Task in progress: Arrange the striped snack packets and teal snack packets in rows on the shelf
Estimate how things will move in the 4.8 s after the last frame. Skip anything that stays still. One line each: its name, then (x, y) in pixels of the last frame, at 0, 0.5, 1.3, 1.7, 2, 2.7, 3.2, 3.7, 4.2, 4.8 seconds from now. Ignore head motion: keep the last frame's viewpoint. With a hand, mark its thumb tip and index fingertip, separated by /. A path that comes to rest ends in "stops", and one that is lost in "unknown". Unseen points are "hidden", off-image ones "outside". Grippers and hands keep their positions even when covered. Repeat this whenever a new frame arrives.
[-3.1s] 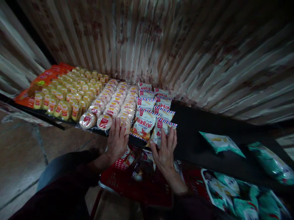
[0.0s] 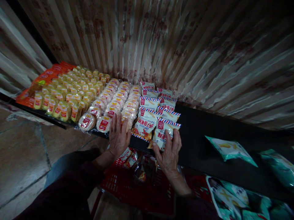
left hand: (129, 130)/(128, 120) (131, 128)/(127, 117) (132, 130)/(131, 119) (132, 131)/(131, 120) (131, 133)/(130, 122) (143, 145)/(148, 131) stops

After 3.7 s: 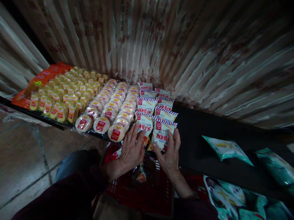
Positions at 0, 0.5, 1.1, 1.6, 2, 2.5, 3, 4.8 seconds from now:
left hand: (140, 145)/(145, 131) (140, 144)/(144, 131) (140, 145)/(145, 131) (150, 150)/(157, 139) (153, 151)/(158, 139) (154, 149)/(159, 139) (153, 148)/(160, 138) (129, 179)/(132, 178)
right hand: (154, 144)/(168, 131) (155, 142)/(171, 130) (155, 141)/(170, 128) (172, 135)/(180, 127) (176, 127)/(177, 123) (174, 122)/(175, 117) (176, 131)/(181, 125) (136, 175)/(130, 168)

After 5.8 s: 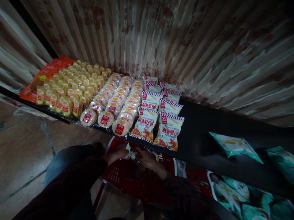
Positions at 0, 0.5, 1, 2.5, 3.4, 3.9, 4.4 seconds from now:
striped shrimp snack packet: (131, 153) (132, 155) (131, 158) (169, 129) (162, 114) (165, 113) (174, 110)
left hand: (131, 152)/(130, 149) (130, 157)/(133, 152) (132, 156)/(133, 152) (166, 112)/(163, 113) (160, 106)/(158, 106) unknown

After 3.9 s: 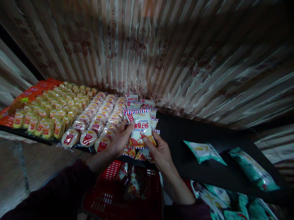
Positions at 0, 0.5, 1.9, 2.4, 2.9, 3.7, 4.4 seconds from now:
striped shrimp snack packet: (139, 128) (146, 125) (134, 124) (136, 124) (137, 124) (137, 124) (151, 122)
right hand: (144, 137)/(143, 130) (148, 134)/(147, 126) (138, 141)/(138, 128) (145, 137)/(143, 128) (146, 136)/(149, 125) (147, 136)/(144, 125) (144, 138)/(150, 124)

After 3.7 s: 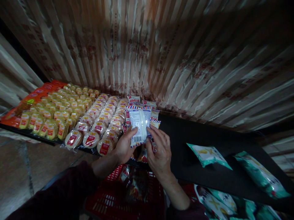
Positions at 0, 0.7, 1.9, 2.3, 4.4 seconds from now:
striped shrimp snack packet: (139, 126) (154, 125) (169, 122) (176, 119) (164, 114)
left hand: (140, 128)/(143, 123) (142, 134)/(146, 121) (167, 142)/(170, 123) (180, 135)/(178, 121) (171, 124)/(169, 119)
right hand: (149, 139)/(147, 128) (147, 141)/(152, 127) (177, 128)/(179, 120) (183, 124)/(182, 120) (169, 118)/(170, 115)

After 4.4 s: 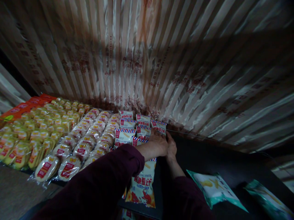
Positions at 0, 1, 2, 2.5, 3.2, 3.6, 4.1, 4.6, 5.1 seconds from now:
left hand: (165, 144)/(163, 137) (165, 160)/(166, 156) outside unknown

